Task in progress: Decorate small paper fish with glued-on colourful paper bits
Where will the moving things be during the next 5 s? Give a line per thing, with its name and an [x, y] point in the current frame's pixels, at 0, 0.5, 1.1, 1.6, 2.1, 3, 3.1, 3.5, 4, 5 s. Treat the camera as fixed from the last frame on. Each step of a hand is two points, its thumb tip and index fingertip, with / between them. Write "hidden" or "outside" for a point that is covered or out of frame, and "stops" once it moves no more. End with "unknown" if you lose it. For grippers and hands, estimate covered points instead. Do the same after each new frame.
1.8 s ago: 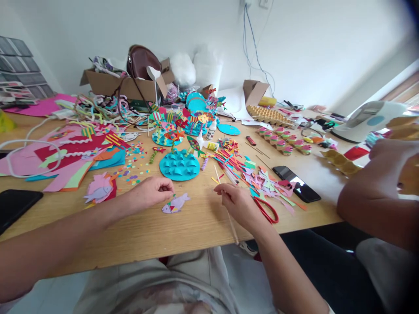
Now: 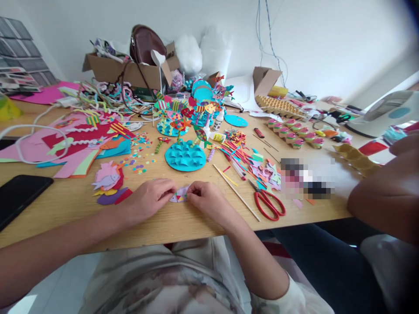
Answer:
long wooden skewer: [236, 192] [236, 192] [236, 192] [236, 192] [236, 192] [207, 217] [206, 219] [240, 215] [214, 168] [211, 167]
left hand: [172, 192]/[176, 197] [173, 197]/[181, 201] [174, 197]/[181, 200] [174, 198]/[180, 201] [172, 197]/[181, 200] [200, 203]/[204, 201] [201, 198]/[203, 204] [192, 193]/[196, 205] [161, 206]/[174, 204] [158, 207]/[175, 203]
right hand: [191, 195]/[186, 198] [190, 195]/[186, 198] [190, 194]/[186, 197] [190, 194]/[187, 196] [208, 187]/[204, 189] [217, 221]/[217, 228] [211, 222]/[210, 230] [215, 200]/[206, 195] [197, 182]/[192, 187] [195, 181]/[193, 186]

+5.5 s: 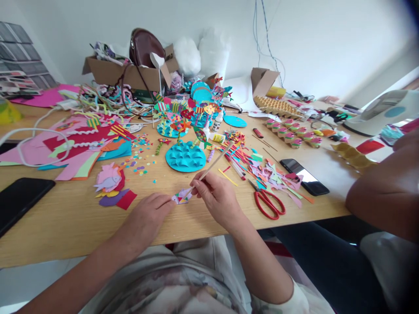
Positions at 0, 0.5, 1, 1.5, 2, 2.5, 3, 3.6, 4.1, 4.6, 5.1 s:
long wooden skewer: [210, 168] [208, 168] [211, 170] [209, 170] [202, 169] [206, 166] [209, 167] [216, 168] [210, 169] [211, 168] [226, 172]
right hand: [194, 182]/[193, 188] [192, 185]/[192, 190] [194, 185]/[194, 191] [191, 185]/[192, 192] [188, 185]/[185, 190] [193, 184]/[190, 190] [195, 183]/[193, 188] [199, 182]/[197, 186] [195, 184]/[193, 190] [195, 184]/[193, 190] [207, 180]/[204, 185]

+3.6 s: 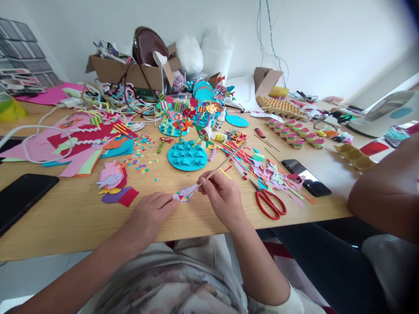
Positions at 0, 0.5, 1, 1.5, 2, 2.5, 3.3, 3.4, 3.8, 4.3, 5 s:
long wooden skewer: [218, 167] [212, 168] [212, 167] [228, 172] [239, 204] [235, 210] stops
left hand: [166, 206]/[179, 203] [168, 206]/[179, 204] [168, 207]/[179, 205] [166, 206]/[179, 204] [171, 206]/[184, 201] [178, 208]/[186, 201] stops
right hand: [200, 180]/[198, 185] [197, 183]/[195, 189] [196, 182]/[195, 189] [208, 178]/[205, 183] [214, 198]/[210, 200] [212, 206]/[206, 206] [213, 204]/[208, 204] stops

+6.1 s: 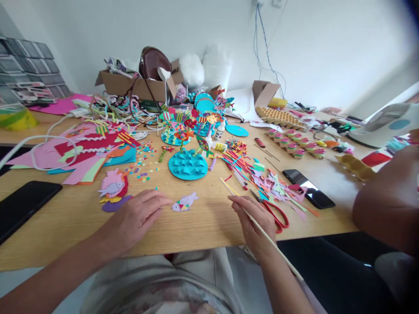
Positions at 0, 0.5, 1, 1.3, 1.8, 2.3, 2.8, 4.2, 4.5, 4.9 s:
long wooden skewer: [257, 225] [236, 190] [235, 190] [238, 197] stops
tiny red paper bit: hidden hidden hidden hidden hidden hidden [158, 146] [185, 171] [187, 175] [186, 176]
left hand: [160, 206]/[171, 204] [138, 158]/[144, 160] [148, 156]/[152, 159] [145, 147]/[150, 149] [155, 152]/[157, 154] [156, 152]/[156, 154] [155, 150]/[157, 152] [182, 174]/[187, 172] [183, 177]/[187, 174] [183, 179]/[187, 176]
right hand: [237, 205]/[227, 198] [238, 193]/[230, 192] [237, 190]/[229, 183] [230, 189]/[223, 186] [220, 199]/[213, 201] [216, 201]/[208, 203] [212, 200]/[204, 203] [188, 179]/[186, 181] [190, 181]/[187, 184] [188, 182]/[186, 186]

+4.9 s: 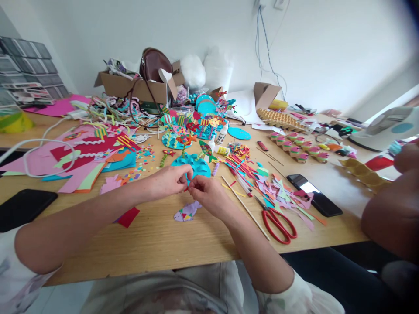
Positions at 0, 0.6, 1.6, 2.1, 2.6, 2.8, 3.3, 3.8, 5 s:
long wooden skewer: [245, 207] [245, 207] [245, 207] [245, 207] [245, 207] [245, 207] [243, 205] [252, 197] [236, 216]
tiny red paper bit: [189, 184] [186, 208] [184, 211] stops
left hand: [185, 187]/[189, 183] [165, 210]/[176, 218] [169, 215]/[181, 218] [171, 217]/[181, 219] [173, 217]/[180, 221] [172, 218]/[180, 221] [168, 218]/[180, 221] [166, 217]/[180, 220] [169, 221]/[179, 220]
right hand: [191, 190]/[189, 194] [191, 207]/[188, 211] [190, 209]/[187, 213] [190, 209]/[187, 212] [188, 210]/[187, 211] [189, 209]/[188, 209] [239, 200]/[238, 200] [251, 200]/[250, 204] [216, 213]/[209, 214]

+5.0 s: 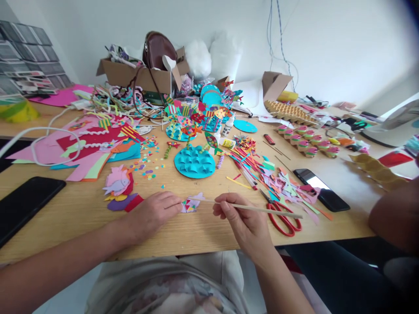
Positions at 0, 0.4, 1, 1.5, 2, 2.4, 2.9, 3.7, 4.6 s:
long wooden skewer: [244, 207] [239, 207] [238, 205] [239, 200] [236, 199] [236, 199] [238, 199] [236, 201] [237, 206]
right hand: [222, 204]/[215, 205] [219, 204]/[212, 208] [219, 202]/[213, 206] [222, 195]/[216, 202] [222, 195]/[216, 203] [221, 196]/[215, 203] [225, 195]/[220, 201] [221, 197]/[216, 204] [221, 202]/[215, 211]

